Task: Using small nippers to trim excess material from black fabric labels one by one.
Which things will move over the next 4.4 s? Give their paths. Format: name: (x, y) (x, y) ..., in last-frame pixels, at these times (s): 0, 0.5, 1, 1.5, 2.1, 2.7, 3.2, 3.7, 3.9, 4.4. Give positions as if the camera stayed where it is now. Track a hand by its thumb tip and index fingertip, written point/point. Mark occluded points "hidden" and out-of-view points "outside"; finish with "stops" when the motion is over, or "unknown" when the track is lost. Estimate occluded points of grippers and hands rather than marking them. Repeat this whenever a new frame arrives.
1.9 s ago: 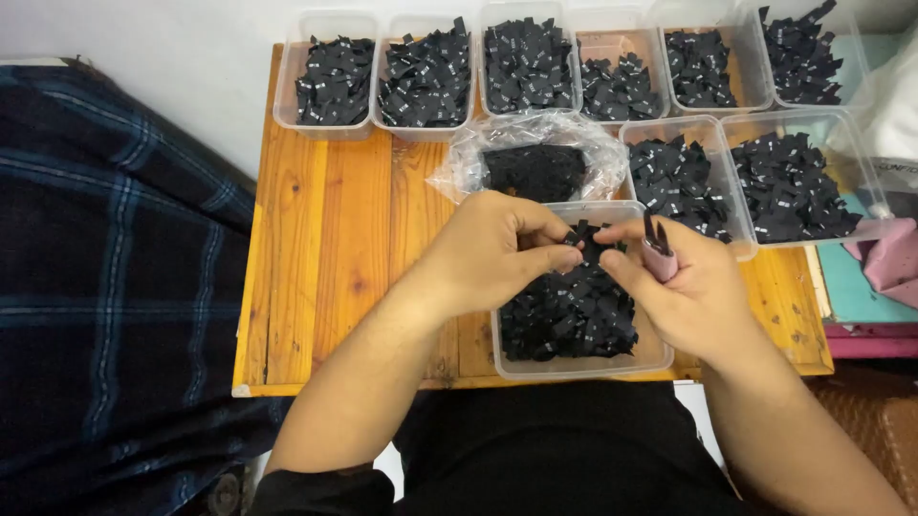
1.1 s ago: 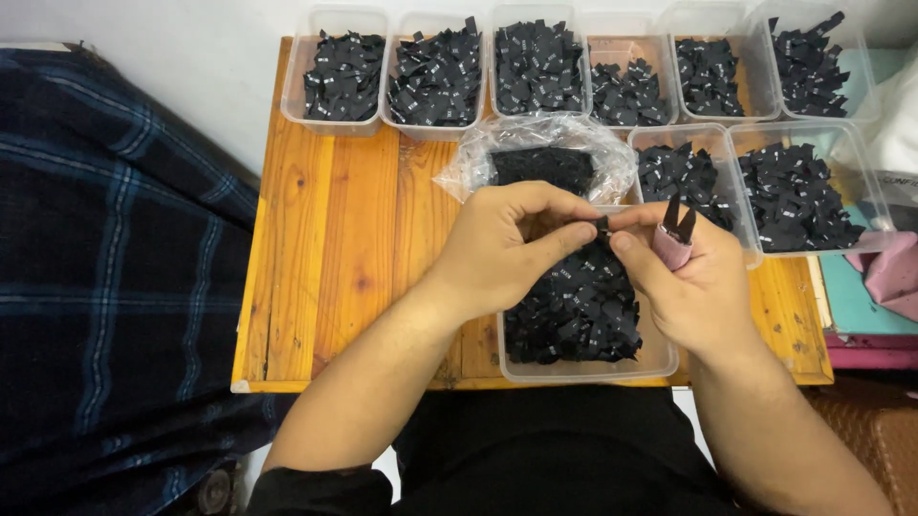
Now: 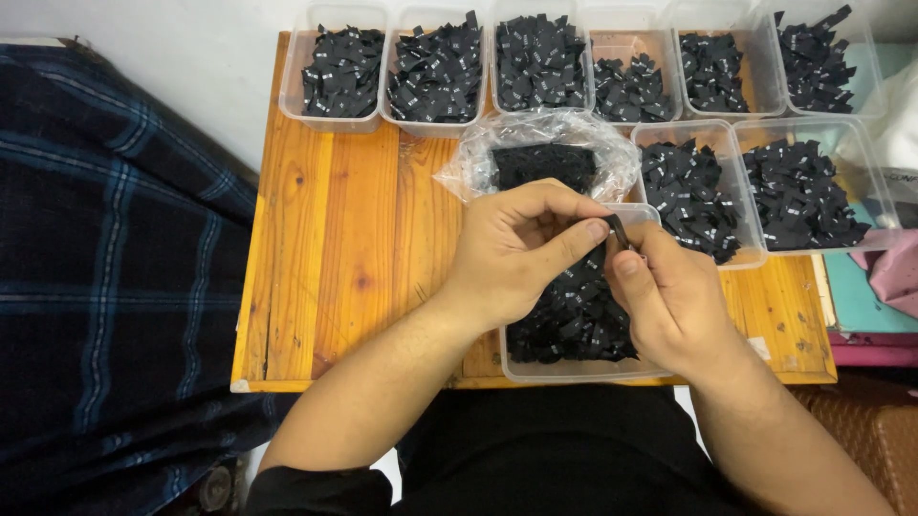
pink-handled thread nippers: (621, 238) (622, 238) (619, 236) (619, 238) (607, 221) (629, 202) (679, 215) (673, 229) (679, 218) (686, 202)
small black fabric label: (610, 222) (611, 221) (609, 221) (608, 222) (597, 206) (596, 194) (607, 224) (613, 240) (614, 235) (603, 212)
left hand: (605, 226)/(608, 212) (607, 225)/(607, 215) (605, 222)/(606, 214) (606, 223)/(606, 217) (595, 210)/(594, 206) (595, 208)/(598, 190) (600, 234)/(609, 181) (602, 252)/(609, 169) (604, 239)/(610, 179) (570, 199)/(569, 184)
right hand: (627, 247)/(606, 274) (630, 245)/(609, 272) (624, 246)/(600, 273) (625, 247)/(604, 271) (617, 230)/(603, 262) (634, 208)/(611, 221) (626, 228)/(633, 235) (622, 240)/(623, 238) (625, 230)/(633, 236) (644, 212)/(637, 187)

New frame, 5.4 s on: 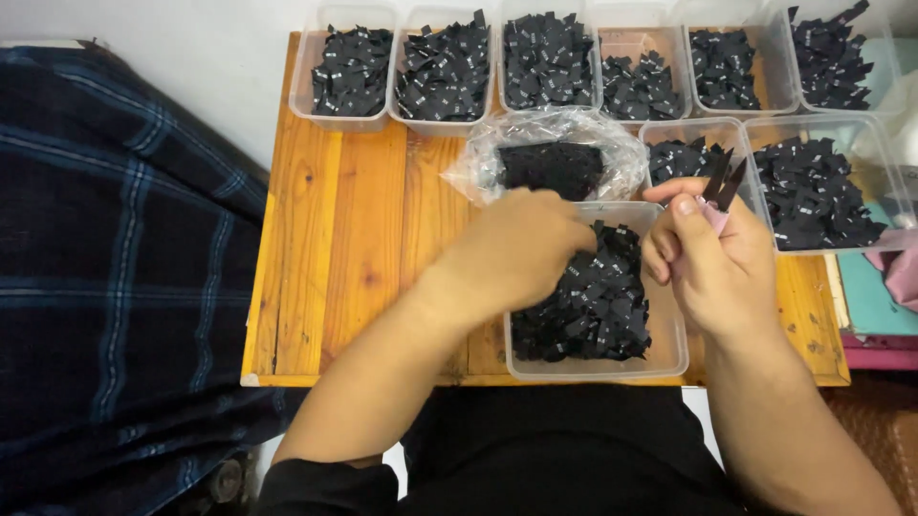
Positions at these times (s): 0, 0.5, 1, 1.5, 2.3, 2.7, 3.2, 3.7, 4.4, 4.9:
pink-handled thread nippers: (717, 201) (714, 202) (684, 230) (672, 238) (672, 242) (677, 244) (681, 238) (686, 230) (669, 212) (616, 220)
small black fabric label: hidden hidden (608, 239) (604, 239) (606, 243) (605, 236) (615, 233) (617, 232) (605, 208) (601, 202)
left hand: (556, 244)/(579, 259) (559, 257)/(564, 274) (594, 259)/(602, 247) (601, 260)/(609, 227) (600, 260)/(627, 220) (603, 247)/(620, 219) (611, 242)/(616, 228) (614, 238)/(622, 227) (599, 211)/(602, 212) (599, 208)/(604, 205)
right hand: (680, 196)/(649, 200) (679, 200)/(647, 202) (632, 245)/(627, 235) (631, 252)/(620, 248) (619, 247)/(622, 245) (619, 245)/(621, 229) (623, 244)/(628, 238) (630, 230)/(630, 234) (659, 221)/(616, 217) (624, 226)/(614, 257)

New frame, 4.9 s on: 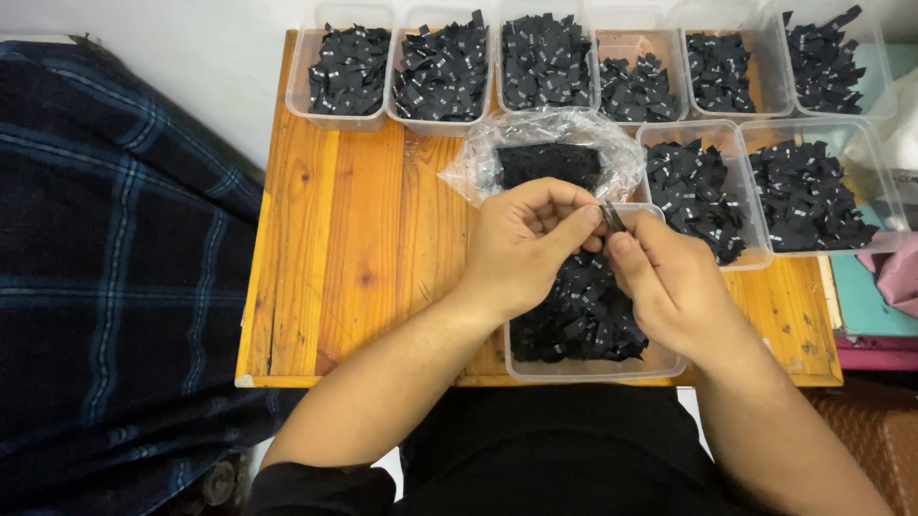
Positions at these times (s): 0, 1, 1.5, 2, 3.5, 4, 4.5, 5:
pink-handled thread nippers: (614, 222) (600, 203) (589, 166) (588, 161) (667, 194) (668, 188) (608, 190) (597, 193)
small black fabric label: (600, 205) (590, 190) (582, 160) (581, 155) (602, 198) (602, 186) (570, 165) (571, 167)
left hand: (597, 210)/(602, 208) (585, 187)/(590, 190) (576, 162)/(585, 161) (571, 159)/(580, 153) (604, 207)/(600, 170) (598, 189)/(598, 179) (564, 168)/(572, 179) (565, 169)/(575, 182)
right hand: (621, 228)/(611, 260) (610, 207)/(603, 237) (600, 180)/(592, 220) (598, 167)/(590, 213) (603, 197)/(610, 183) (606, 184)/(615, 175) (615, 202)/(595, 210) (608, 200)/(589, 210)

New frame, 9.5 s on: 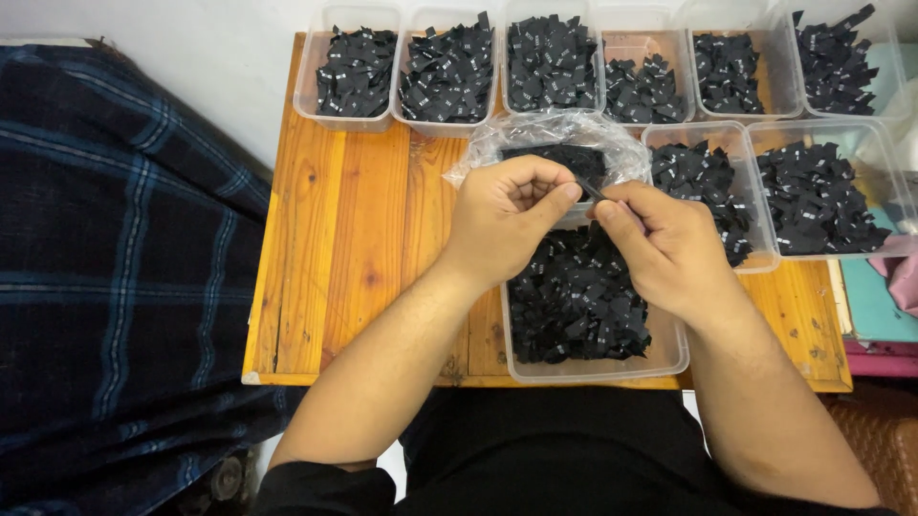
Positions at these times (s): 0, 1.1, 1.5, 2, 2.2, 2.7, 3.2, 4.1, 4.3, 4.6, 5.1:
pink-handled thread nippers: (600, 196) (697, 186) (800, 157) (616, 61) (604, 61) (660, 123) (648, 188) (688, 180) stops
small black fabric label: (579, 182) (633, 191) hidden hidden hidden hidden hidden hidden hidden hidden hidden
small black fabric label: hidden hidden hidden hidden hidden (585, 222) (587, 195) (606, 206) (610, 205) stops
left hand: (575, 182)/(580, 182) (597, 231)/(618, 195) (574, 298)/(582, 315) (598, 279)/(620, 269) (599, 266)/(615, 246) (591, 225)/(601, 189) (601, 216)/(602, 159) (598, 219)/(603, 158) (599, 222)/(602, 160) (601, 223)/(607, 171) (590, 219)/(612, 193)
right hand: (606, 201)/(592, 213) (657, 184)/(662, 189) (735, 154)/(740, 161) (600, 73)/(608, 88) (592, 74)/(607, 91) (623, 131)/(621, 129) (600, 204)/(601, 192) (618, 194)/(624, 188) (623, 190)/(627, 187) stops

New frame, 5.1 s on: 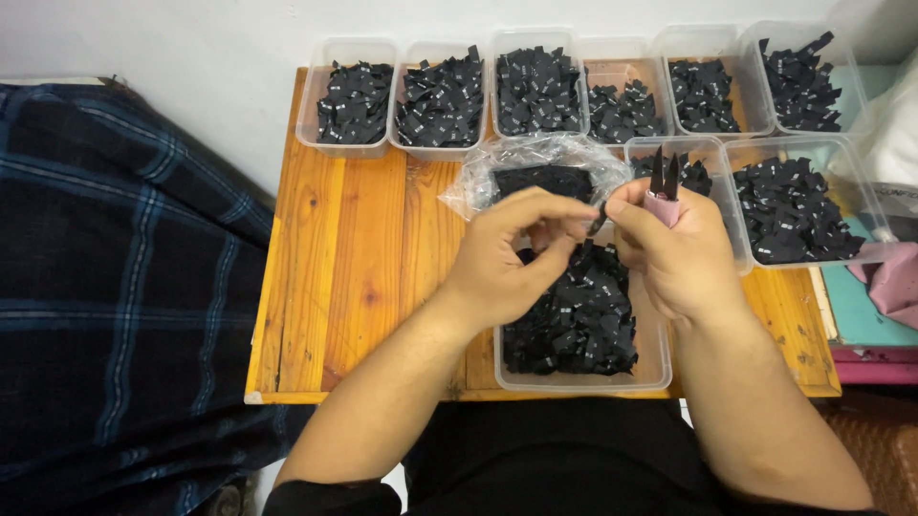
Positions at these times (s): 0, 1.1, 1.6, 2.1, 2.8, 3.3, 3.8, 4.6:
pink-handled thread nippers: (663, 193) (648, 229) (644, 225) (596, 235) (591, 231) (604, 232) (598, 236) (566, 181)
small black fabric label: (597, 219) (583, 227) (579, 219) (574, 216) (577, 214) (571, 215) (576, 224) (551, 173)
left hand: (574, 237)/(591, 213) (577, 236)/(580, 230) (571, 222)/(573, 217) (568, 216)/(568, 206) (571, 222)/(571, 209) (565, 216)/(569, 210) (569, 223)/(571, 218) (547, 174)/(549, 171)
right hand: (605, 204)/(609, 211) (593, 231)/(595, 218) (603, 223)/(603, 209) (597, 245)/(590, 247) (597, 239)/(579, 263) (604, 234)/(589, 240) (597, 238)/(591, 243) (571, 182)/(564, 196)

